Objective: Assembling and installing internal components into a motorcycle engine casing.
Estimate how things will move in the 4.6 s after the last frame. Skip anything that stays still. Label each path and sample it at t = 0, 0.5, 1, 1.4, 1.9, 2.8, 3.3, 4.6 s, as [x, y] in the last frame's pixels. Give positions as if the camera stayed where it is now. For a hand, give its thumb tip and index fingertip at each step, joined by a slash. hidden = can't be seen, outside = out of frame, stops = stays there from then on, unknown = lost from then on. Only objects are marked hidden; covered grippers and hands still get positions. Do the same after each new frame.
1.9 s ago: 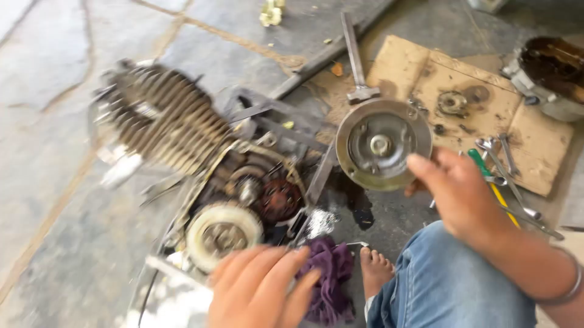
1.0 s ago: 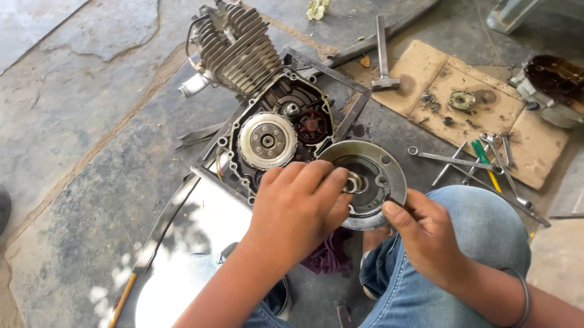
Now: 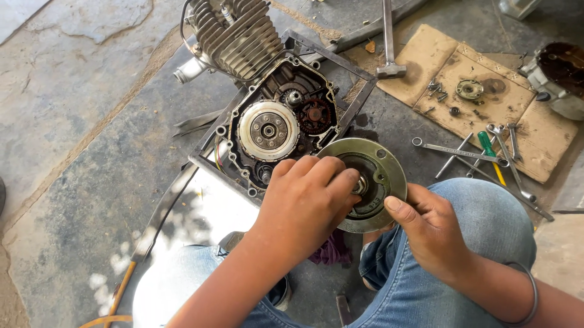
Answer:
round steel rotor housing: [360, 185] [357, 150] [292, 76] [292, 78] [300, 75] [310, 81] [291, 92] [270, 99]
small metal lock nut: [357, 185] [211, 120] [191, 118] [183, 121] [196, 141] [202, 149] [210, 152] [219, 150]
left hand: [353, 203]/[353, 178] [224, 133]/[206, 119] [191, 125]/[177, 113] [187, 128]/[167, 121] [203, 150]/[182, 143] [205, 161]/[190, 156] [215, 162]/[198, 150] [226, 158]/[208, 146]
right hand: [393, 204]/[376, 198] [404, 155]/[392, 162] [342, 76]/[330, 82] [339, 93]/[327, 98] [331, 97]/[319, 104] [328, 95]/[318, 109] [321, 94]/[315, 105] [306, 111]/[315, 97]

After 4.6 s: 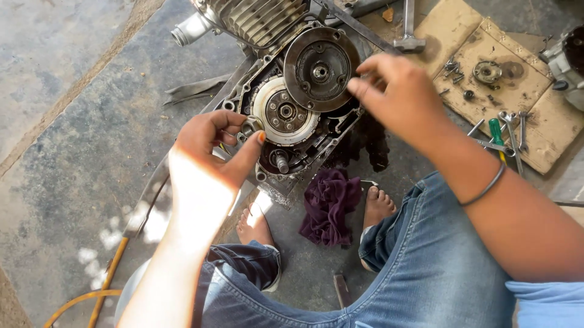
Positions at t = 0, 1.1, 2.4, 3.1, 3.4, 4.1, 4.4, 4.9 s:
small metal lock nut: [251, 128] hidden hidden [325, 96] [327, 95] [326, 81] [324, 86] hidden
left hand: [258, 140]/[238, 122] [316, 100]/[311, 81] [302, 92]/[318, 77] [311, 98]/[314, 88] [315, 107]/[315, 91] [293, 111]/[291, 91] [300, 117]/[299, 98] [325, 129]/[316, 92]
right hand: [349, 90]/[359, 75] [324, 203]/[329, 178] [329, 200]/[332, 178] [344, 112]/[356, 85] [331, 106]/[339, 85] [333, 93]/[321, 74] [333, 97]/[326, 80] [317, 104]/[314, 80]

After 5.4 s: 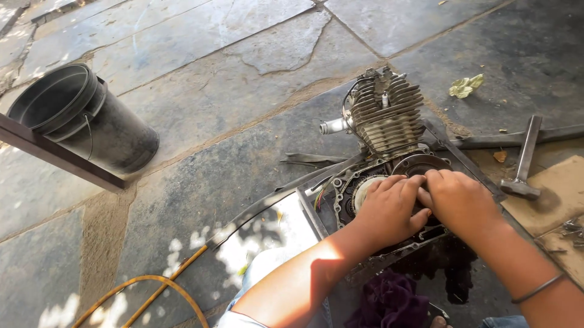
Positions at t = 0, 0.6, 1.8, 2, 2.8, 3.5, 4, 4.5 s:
round steel rotor housing: [422, 173] [422, 173] [422, 173] [422, 173] [422, 173] [422, 173] [409, 181] [424, 180]
small metal lock nut: hidden hidden [413, 182] [407, 179] [405, 180] [396, 177] [399, 183] [399, 183]
left hand: [427, 215]/[420, 176] [434, 222]/[427, 165] [377, 165]/[363, 126] [361, 163]/[341, 126] [350, 176]/[335, 155] [334, 185]/[348, 172] [334, 182]/[344, 167] [331, 168]/[328, 154]
right hand: [421, 192]/[435, 186] [420, 191]/[431, 190] [410, 188]/[413, 175] [399, 188]/[417, 166] [402, 192]/[415, 181] [404, 181]/[420, 181] [423, 172]/[430, 170] [414, 263]/[409, 256]

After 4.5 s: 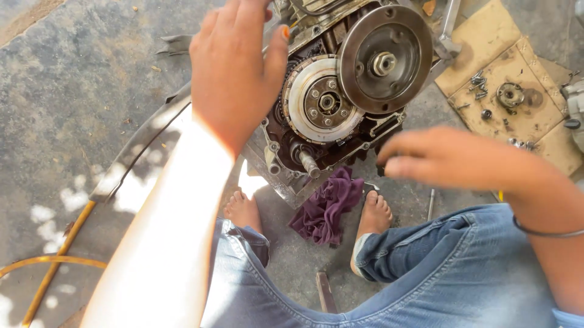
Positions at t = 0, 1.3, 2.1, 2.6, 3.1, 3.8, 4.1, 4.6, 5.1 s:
small metal lock nut: [384, 63] [383, 58] [403, 58] [410, 67] hidden hidden hidden hidden [437, 79]
left hand: [275, 38]/[269, 7] [266, 36]/[250, 16] [283, 44]/outside [375, 89]/[361, 32] [437, 104]/[425, 43] [449, 114]/[450, 40] [349, 75]/[352, 46] [340, 83]/[338, 25] [385, 88]/[368, 7]
right hand: [392, 170]/[380, 158] [402, 70]/[401, 44] [399, 77]/[430, 62] [406, 79]/[430, 68] [406, 79]/[414, 62] [409, 66]/[423, 65] [399, 90]/[425, 77] [419, 88]/[430, 82] [433, 96]/[444, 76]

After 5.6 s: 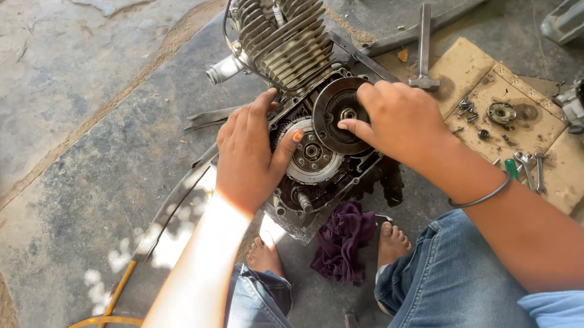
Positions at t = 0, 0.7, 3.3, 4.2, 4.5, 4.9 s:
left hand: [300, 134]/[269, 90] [311, 137]/[297, 87] [263, 141]/[246, 102] [276, 150]/[273, 127] [272, 151]/[270, 131] [268, 150]/[264, 132]
right hand: [344, 129]/[367, 103] [347, 108]/[348, 101] [341, 94]/[364, 85] [349, 100]/[360, 95] [354, 103]/[354, 98] [338, 103]/[361, 104]

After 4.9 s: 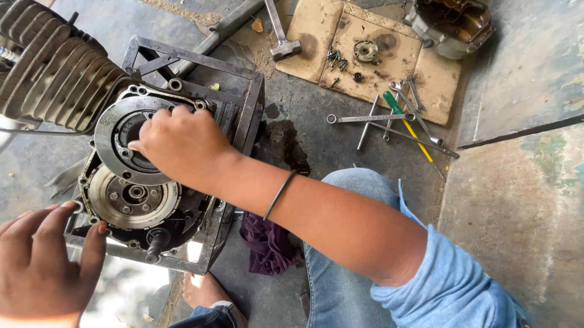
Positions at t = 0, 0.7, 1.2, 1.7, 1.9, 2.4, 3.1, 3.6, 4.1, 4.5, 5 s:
round steel rotor housing: [143, 140] [143, 140] [143, 140] [143, 140] [143, 140] [143, 140] [143, 140] [143, 140] [143, 140] [143, 140] [171, 150]
small metal lock nut: hidden hidden [147, 155] [160, 150] [159, 151] [159, 146] [158, 150] [164, 155] [159, 155] stops
left hand: [91, 230]/[65, 219] [99, 223]/[67, 208] [81, 243]/[42, 228] [78, 251]/[24, 232] [75, 255]/[14, 237] [65, 256]/[1, 240] [60, 252]/outside [61, 261]/outside [64, 259]/[1, 243] [102, 216]/[59, 200] [125, 149]/[132, 166]
right hand: [134, 151]/[164, 138] [156, 146]/[156, 141] [161, 154]/[173, 137] [175, 153]/[176, 137] [177, 156]/[164, 139] [160, 146]/[184, 133] [168, 160]/[167, 137] [174, 159]/[175, 139] [178, 161]/[163, 155] [176, 137]/[171, 121] [196, 118]/[210, 138]

